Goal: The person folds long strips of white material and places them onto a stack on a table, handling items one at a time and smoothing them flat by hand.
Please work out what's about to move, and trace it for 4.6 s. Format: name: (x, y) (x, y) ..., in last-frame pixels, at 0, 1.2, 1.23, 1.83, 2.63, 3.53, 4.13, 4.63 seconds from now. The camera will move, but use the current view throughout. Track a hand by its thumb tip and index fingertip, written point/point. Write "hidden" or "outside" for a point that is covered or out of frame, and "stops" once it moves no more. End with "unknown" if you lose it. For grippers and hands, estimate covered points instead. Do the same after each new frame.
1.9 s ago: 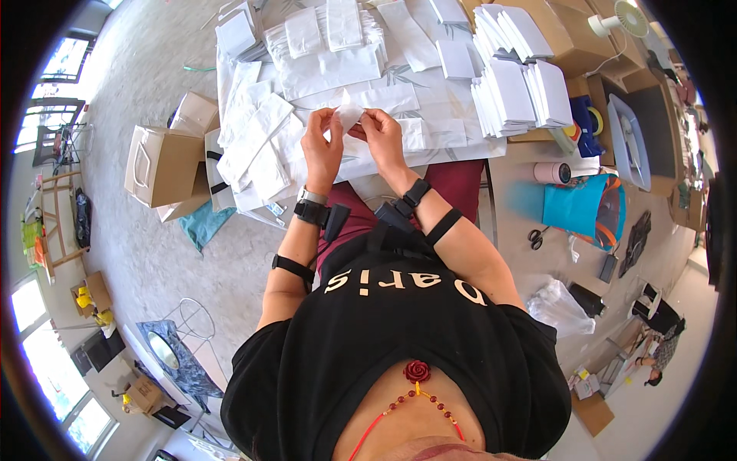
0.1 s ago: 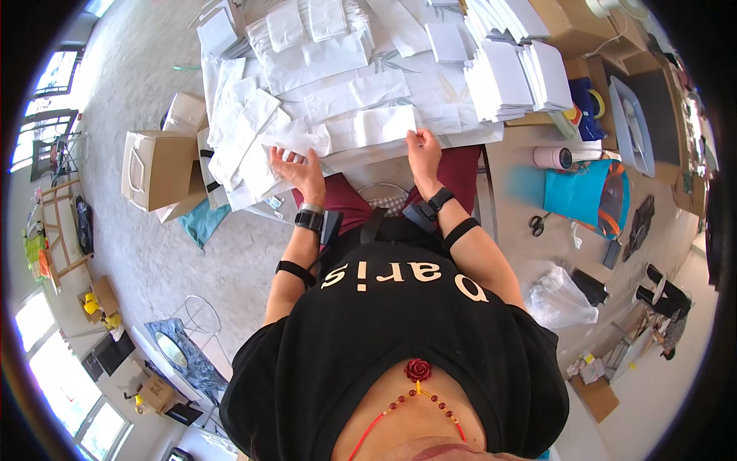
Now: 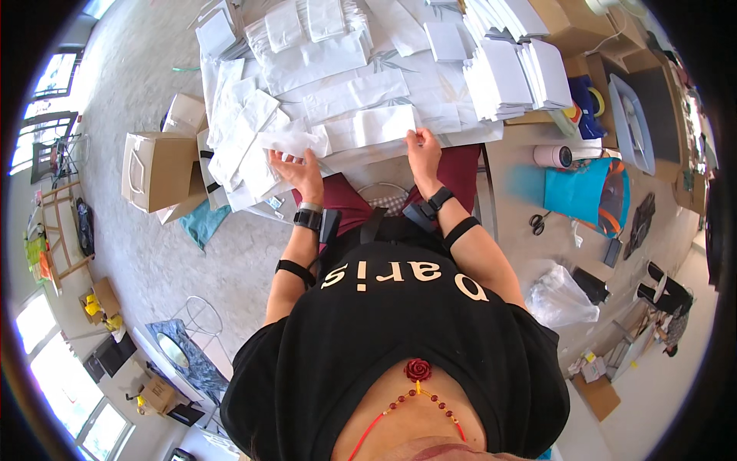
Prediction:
long white strip: (328, 135) (345, 131) (345, 131) (346, 128) (349, 129) (342, 133) stops
long white strip: (436, 118) (436, 118) (436, 118) (436, 118) (436, 118) (440, 119) (435, 113) (406, 116)
left hand: (311, 146)/(273, 147) (330, 137)/(328, 122) (329, 135)/(327, 121) (325, 122)/(321, 117) (392, 131)/(398, 116) (407, 131)/(407, 113) (409, 132)/(408, 111) (385, 103)/(392, 111)
right hand: (408, 131)/(411, 133) (410, 132)/(415, 134) (410, 132)/(415, 135) (408, 133)/(414, 135) (441, 127)/(446, 135) (447, 123)/(457, 121) (444, 114)/(451, 111) (402, 121)/(408, 111)

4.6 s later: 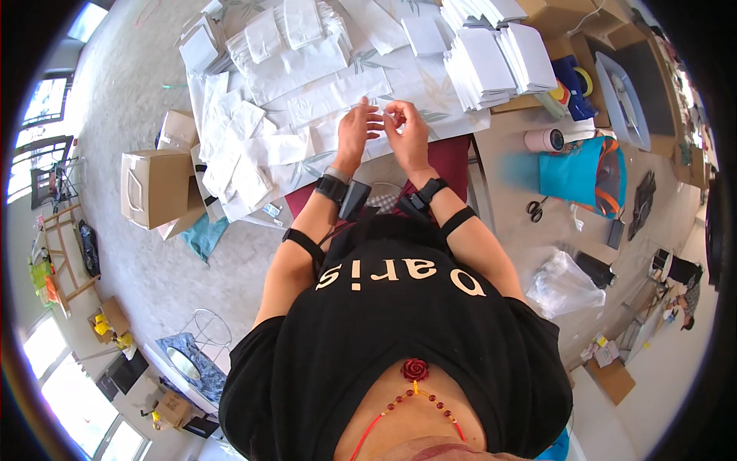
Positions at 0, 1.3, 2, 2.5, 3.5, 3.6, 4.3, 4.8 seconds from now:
long white strip: (319, 137) (319, 137) (319, 137) (293, 146) (250, 142) (267, 132) (366, 120) (372, 119)
long white strip: (379, 113) (374, 121) (367, 123) (361, 127) (361, 127) (361, 127) hidden hidden
left hand: (368, 103)/(376, 110) (349, 125)/(345, 129) (347, 129)/(340, 127) (253, 156)/(239, 158) (340, 132)/(288, 115) (336, 141)/(288, 125) (331, 146)/(327, 135) (331, 146)/(328, 135)
right hand: (386, 119)/(391, 108) (393, 115)/(391, 108) (397, 131)/(389, 108) (399, 132)/(391, 107) (333, 92)/(341, 90) (349, 84)/(355, 85) (436, 93)/(436, 91) (441, 108)/(443, 104)

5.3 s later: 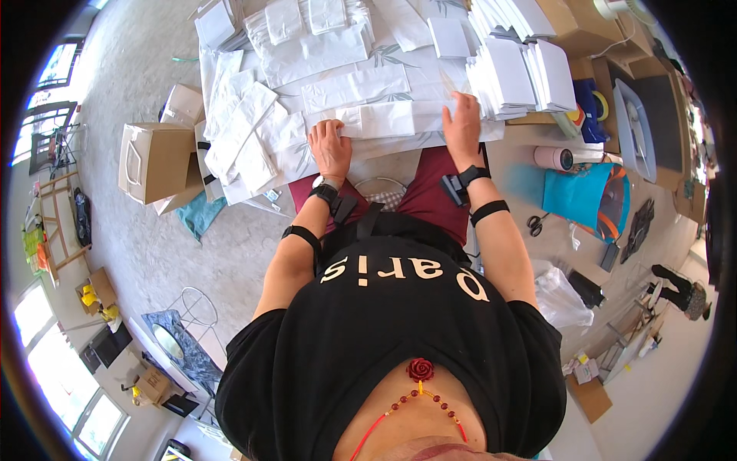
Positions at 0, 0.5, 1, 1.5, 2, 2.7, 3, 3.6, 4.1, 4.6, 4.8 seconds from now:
long white strip: (391, 119) (404, 115) (404, 116) (405, 115) (386, 114) (389, 119) (391, 119) (395, 114) (411, 116) stops
long white strip: (356, 88) (356, 88) (356, 88) (356, 88) (356, 88) (356, 88) (356, 88) (356, 88) (365, 76) (351, 76) (331, 78)
left hand: (341, 136)/(340, 125) (341, 134)/(340, 124) (329, 125)/(325, 126) (351, 120)/(347, 118) (387, 124)/(371, 115) (371, 131)/(359, 105) (387, 150)/(376, 113) (370, 114)/(373, 103) (382, 83)/(376, 82) (343, 71)/(346, 71) (327, 83)/(329, 82)
right hand: (446, 109)/(454, 94) (370, 120)/(368, 114) (365, 129)/(363, 112) (365, 132)/(362, 111) (402, 106)/(400, 98) (403, 112)/(410, 97) (406, 111)/(412, 96) (387, 123)/(384, 117) (386, 124)/(384, 118) (380, 115)/(379, 108) (345, 91)/(345, 78)

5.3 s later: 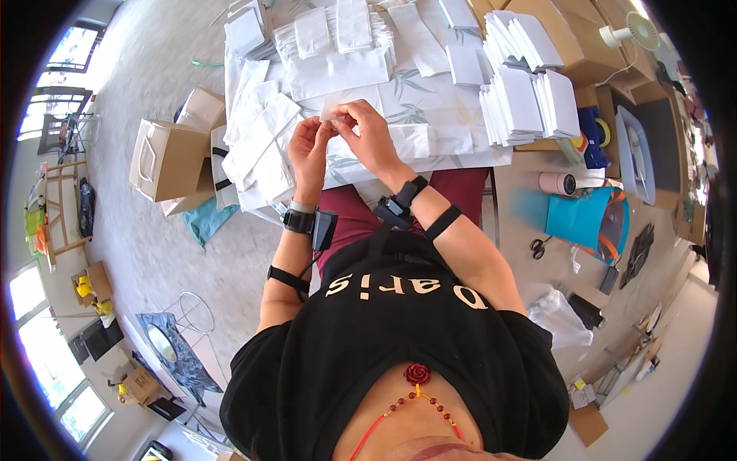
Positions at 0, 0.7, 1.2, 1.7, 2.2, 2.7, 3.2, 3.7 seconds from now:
long white strip: (412, 141) (412, 141) (412, 141) (412, 141) (412, 141) (412, 141) (412, 141) (449, 139)
long white strip: (342, 104) (344, 111) (355, 139) (360, 147) (363, 146) (362, 142) (362, 142) (345, 143)
left hand: (324, 124)/(326, 118) (339, 125)/(337, 118) (306, 131)/(309, 128) (335, 148)/(308, 150) (338, 156)/(323, 145) (332, 149)/(316, 139) (332, 152)/(316, 140) (380, 145)/(382, 132)
right hand: (337, 123)/(336, 112) (348, 123)/(350, 115) (406, 128)/(403, 127) (424, 147)/(426, 144) (426, 148)/(429, 146) (424, 148)/(431, 144) (423, 148)/(432, 144) (456, 144)/(468, 141)

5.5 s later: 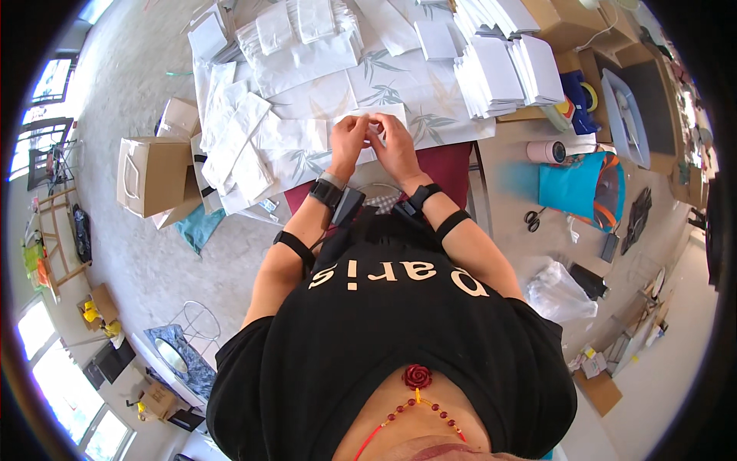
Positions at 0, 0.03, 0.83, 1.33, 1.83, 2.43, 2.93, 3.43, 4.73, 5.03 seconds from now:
long white strip: (318, 135) (318, 135) (318, 135) (318, 135) (319, 133) (311, 135) (339, 107) (382, 115) (372, 123) (394, 120)
left hand: (364, 114)/(370, 123) (364, 116)/(368, 124) (358, 124)/(353, 128) (352, 127)/(343, 125) (272, 138)/(256, 138) (278, 125)/(266, 126) (355, 131)/(313, 108) (339, 146)/(330, 132) stops
right hand: (372, 132)/(374, 117) (372, 133)/(374, 118) (404, 120)/(402, 111) (402, 132)/(398, 111) (404, 135)/(400, 109) (371, 121)/(379, 91) (365, 89)/(368, 89) (439, 93)/(439, 93) (385, 122)/(383, 115) (366, 128)/(365, 121)

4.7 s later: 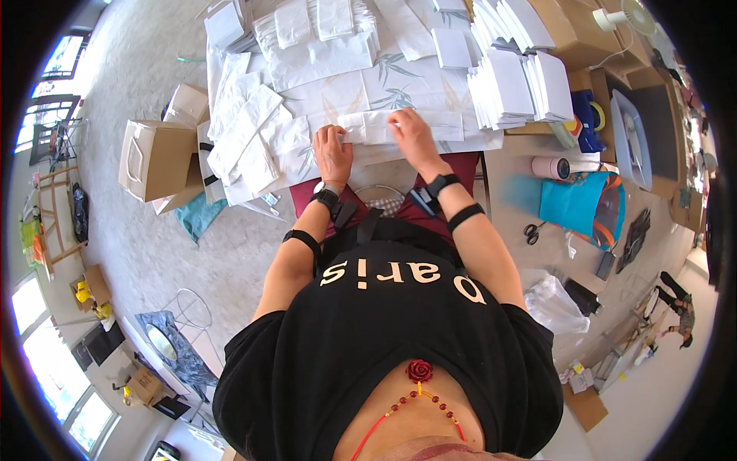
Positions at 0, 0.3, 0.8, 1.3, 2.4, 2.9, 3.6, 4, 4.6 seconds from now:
long white strip: (382, 127) (404, 125) (406, 126) (410, 124) (388, 126) (393, 126) (397, 124) (406, 126) (420, 123)
left hand: (343, 143)/(342, 132) (342, 143)/(340, 132) (337, 129)/(333, 130) (355, 127)/(351, 124) (343, 118)/(348, 114) (389, 151)/(380, 118) (399, 154)/(394, 118) (400, 156)/(398, 122) (409, 139)/(408, 113)
right hand: (394, 126)/(393, 119) (375, 130)/(375, 124) (369, 138)/(365, 121) (365, 140)/(362, 118) (405, 122)/(412, 107) (405, 122)/(412, 106) (406, 122)/(412, 107) (453, 130)/(466, 122) (456, 129)/(461, 125)

